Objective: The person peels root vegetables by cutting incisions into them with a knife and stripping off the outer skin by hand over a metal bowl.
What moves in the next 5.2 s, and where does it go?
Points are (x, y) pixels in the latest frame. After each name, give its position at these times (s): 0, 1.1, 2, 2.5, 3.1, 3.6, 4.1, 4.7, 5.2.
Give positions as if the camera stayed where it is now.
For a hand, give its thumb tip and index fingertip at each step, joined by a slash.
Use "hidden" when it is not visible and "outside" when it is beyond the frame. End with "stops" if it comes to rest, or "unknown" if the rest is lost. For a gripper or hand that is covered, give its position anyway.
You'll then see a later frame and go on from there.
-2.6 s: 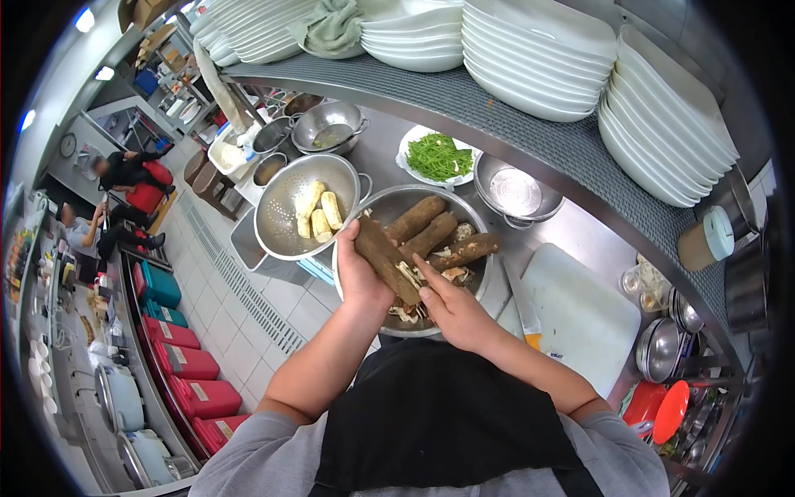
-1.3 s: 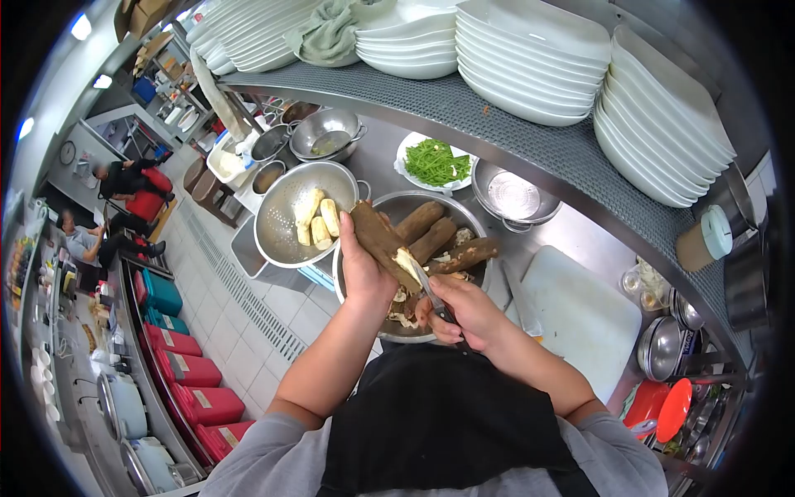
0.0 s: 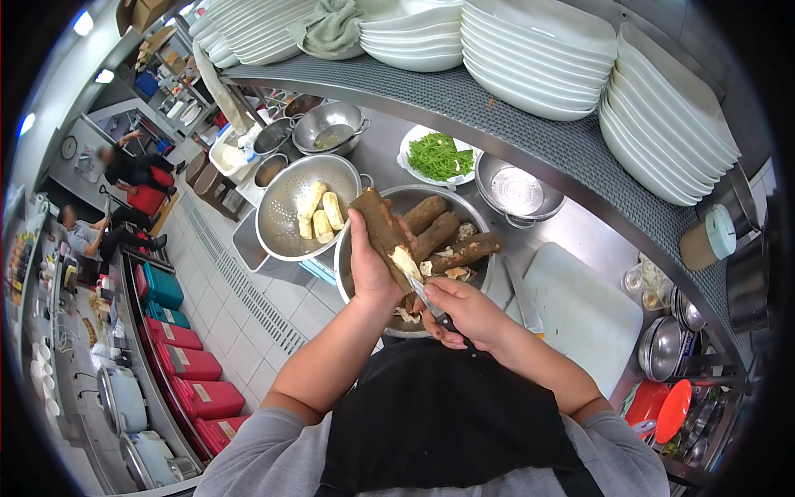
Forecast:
small black-handled knife: (437, 312) (450, 260) (442, 265) (440, 267) (440, 263) (439, 265) (438, 268) (447, 277) (424, 271)
left hand: (345, 211)/(389, 204) (350, 214)/(376, 209) (353, 217)/(373, 208) (357, 223)/(376, 212) (366, 222)/(380, 215) (377, 215)/(381, 215) (382, 221)/(381, 218) (366, 220)/(379, 226) (355, 235)/(377, 225)
right hand: (427, 286)/(419, 308) (429, 274)/(441, 275) (417, 268)/(448, 273) (413, 269)/(445, 272) (414, 274)/(445, 275) (410, 266)/(434, 262) (408, 272)/(440, 268) (400, 271)/(421, 267) (398, 279)/(429, 275)

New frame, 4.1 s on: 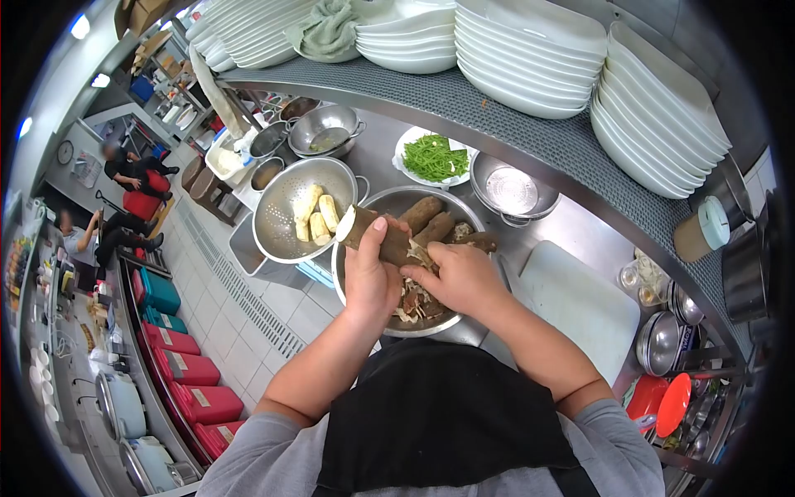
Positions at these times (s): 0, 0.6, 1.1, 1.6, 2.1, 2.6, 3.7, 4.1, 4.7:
partly peeled cassava root: (386, 241) (383, 247) (383, 250) (389, 249) (394, 250) (398, 253) (389, 257) stops
small black-handled knife: (435, 266) (445, 275) (422, 269) (429, 269) (434, 273) (440, 270) (418, 268) (447, 270) (415, 265)
left hand: (379, 220)/(378, 218) (364, 220)/(376, 226) (353, 235)/(374, 225) (338, 238)/(378, 223) (349, 242)/(385, 224) (354, 235)/(385, 218) (358, 238)/(373, 226) (359, 236)/(370, 224) (345, 236)/(375, 226)
right hand: (405, 270)/(437, 267) (397, 270)/(418, 266) (396, 278)/(426, 273) (404, 286)/(439, 277) (405, 285)/(440, 275) (407, 279)/(438, 275) (390, 277)/(420, 270) (392, 278)/(422, 266) (390, 280)/(414, 259)

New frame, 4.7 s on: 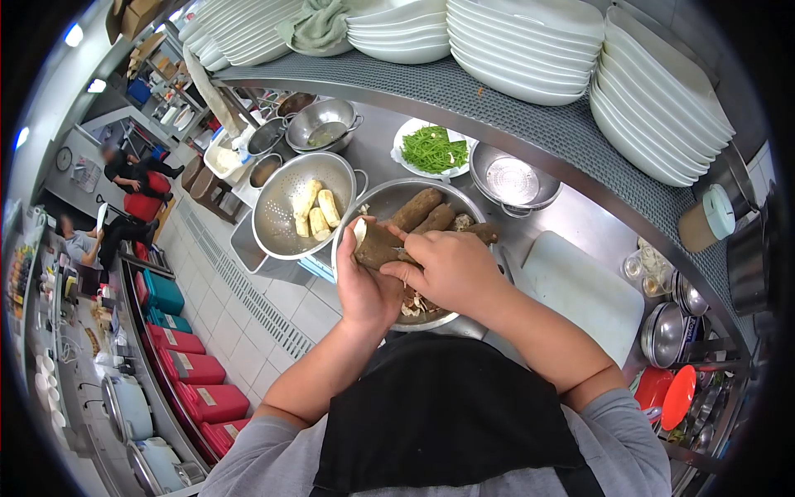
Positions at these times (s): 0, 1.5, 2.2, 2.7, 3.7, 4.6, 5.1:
partly peeled cassava root: (389, 252) (397, 266) (398, 265) (400, 263) (402, 240) (383, 231) (378, 231)
small black-handled knife: (414, 258) (413, 250) (415, 250) (414, 254) (468, 277) (433, 266) (416, 251)
left hand: (341, 230)/(372, 220) (354, 232)/(388, 225) (358, 224)/(392, 222) (364, 223)/(396, 225) (342, 231)/(380, 207) (370, 228)/(390, 219) (375, 234)/(382, 221)
right hand: (388, 274)/(413, 251) (397, 258)/(418, 255) (389, 271)/(423, 252) (392, 274)/(426, 257) (430, 248)/(428, 228) (436, 283)/(424, 244) (443, 292)/(424, 244)

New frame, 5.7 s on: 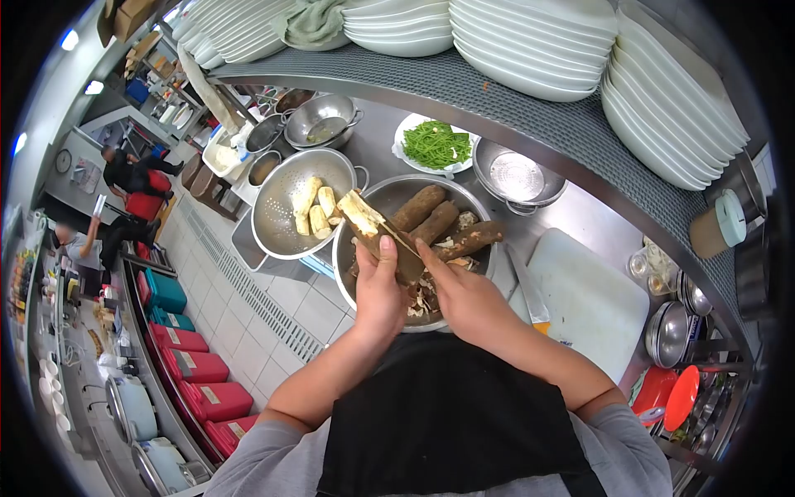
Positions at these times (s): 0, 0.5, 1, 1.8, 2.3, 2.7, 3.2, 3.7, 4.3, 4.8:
partly peeled cassava root: (380, 234) (384, 235) (394, 248) (396, 252) (388, 250) (389, 249) (391, 246) (396, 252) (400, 254) (406, 261)
small black-handled knife: (416, 251) (414, 250) (418, 256) (421, 264) (424, 276) (428, 278) (444, 290) (426, 276) (442, 290) (432, 270)
left hand: (380, 236)/(387, 224) (384, 237)/(386, 224) (394, 249)/(394, 229) (393, 249)/(399, 236) (384, 246)/(394, 236) (385, 244)/(396, 234) (380, 243)/(397, 233) (391, 250)/(405, 240) (393, 252)/(403, 244) (401, 257)/(416, 249)
right hand: (442, 286)/(423, 240) (427, 278)/(417, 245) (428, 270)/(418, 238) (426, 265)/(419, 254) (423, 285)/(416, 259) (431, 284)/(419, 261) (433, 276)/(415, 260) (430, 284)/(423, 258) (433, 270)/(418, 267) (430, 275)/(424, 255)

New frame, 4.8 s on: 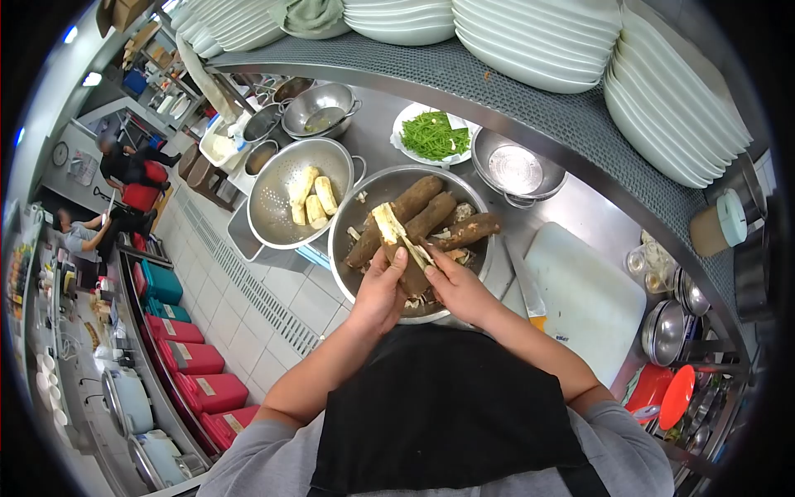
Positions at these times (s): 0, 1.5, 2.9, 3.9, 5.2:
partly peeled cassava root: (402, 251) (379, 241) (388, 245) (397, 257) (408, 267)
small black-handled knife: (429, 261) (415, 272) (425, 259) hidden hidden
left hand: (397, 247)/(413, 240) (371, 241)/(389, 231) (384, 244)/(399, 236) (406, 259)/(407, 248) (412, 269)/(410, 256)

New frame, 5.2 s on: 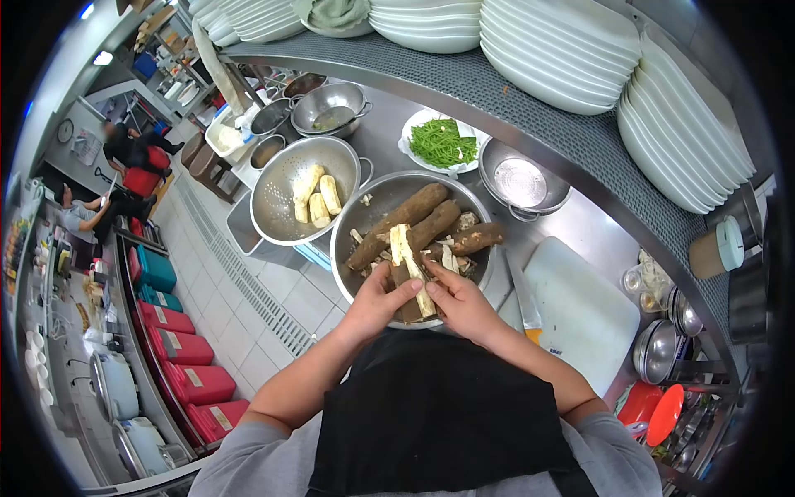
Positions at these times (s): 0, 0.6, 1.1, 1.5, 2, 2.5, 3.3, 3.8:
partly peeled cassava root: (411, 272) (411, 269) (400, 262) (396, 252) (400, 259) (408, 259) (372, 230) (365, 217)
small black-handled knife: hidden (431, 262) (441, 261) (433, 280) (442, 286) (451, 292) (399, 274) hidden
left hand: (416, 275)/(413, 262) (415, 274)/(412, 269) (395, 260)/(406, 259) (392, 254)/(404, 240) (418, 273)/(405, 257) (411, 269)/(403, 251) (364, 236)/(380, 225) (353, 228)/(372, 216)
right hand: (428, 284)/(424, 259) (433, 270)/(423, 256) (439, 270)/(432, 256) (434, 289)/(425, 258) (430, 285)/(421, 258) (424, 270)/(414, 257) (385, 249)/(386, 241) (359, 237)/(373, 222)

